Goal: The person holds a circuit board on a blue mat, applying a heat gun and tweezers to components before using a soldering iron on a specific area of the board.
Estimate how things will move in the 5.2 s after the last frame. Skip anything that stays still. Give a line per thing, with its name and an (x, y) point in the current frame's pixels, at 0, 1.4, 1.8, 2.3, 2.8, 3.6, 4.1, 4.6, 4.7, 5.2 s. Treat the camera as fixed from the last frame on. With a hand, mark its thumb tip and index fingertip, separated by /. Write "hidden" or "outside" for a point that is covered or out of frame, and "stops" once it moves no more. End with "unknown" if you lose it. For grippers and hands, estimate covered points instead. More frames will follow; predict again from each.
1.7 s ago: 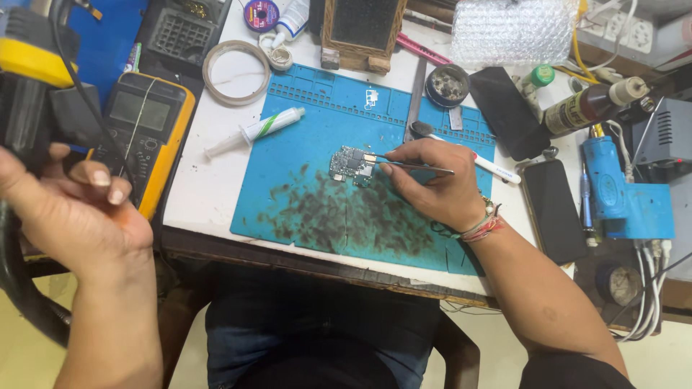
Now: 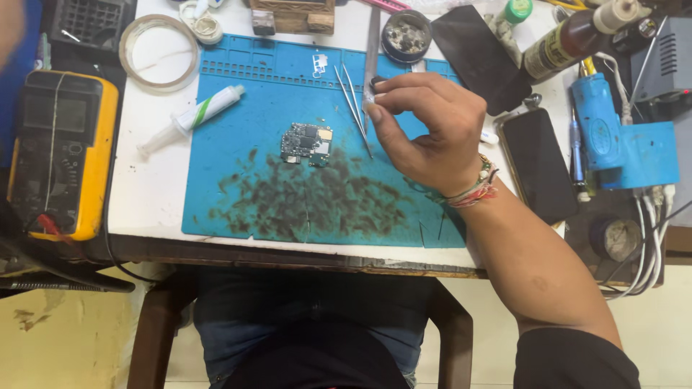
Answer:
grey soldering iron: hidden (425, 130) (416, 134) (415, 167) (405, 168) stops
left hand: (109, 62)/(96, 9) (289, 162)/(293, 113) (288, 165)/(284, 121) stops
right hand: (374, 103)/(383, 99) (401, 107)/(402, 103) (391, 127)/(405, 121) (382, 165)/(393, 158) (378, 171)/(385, 162) stops

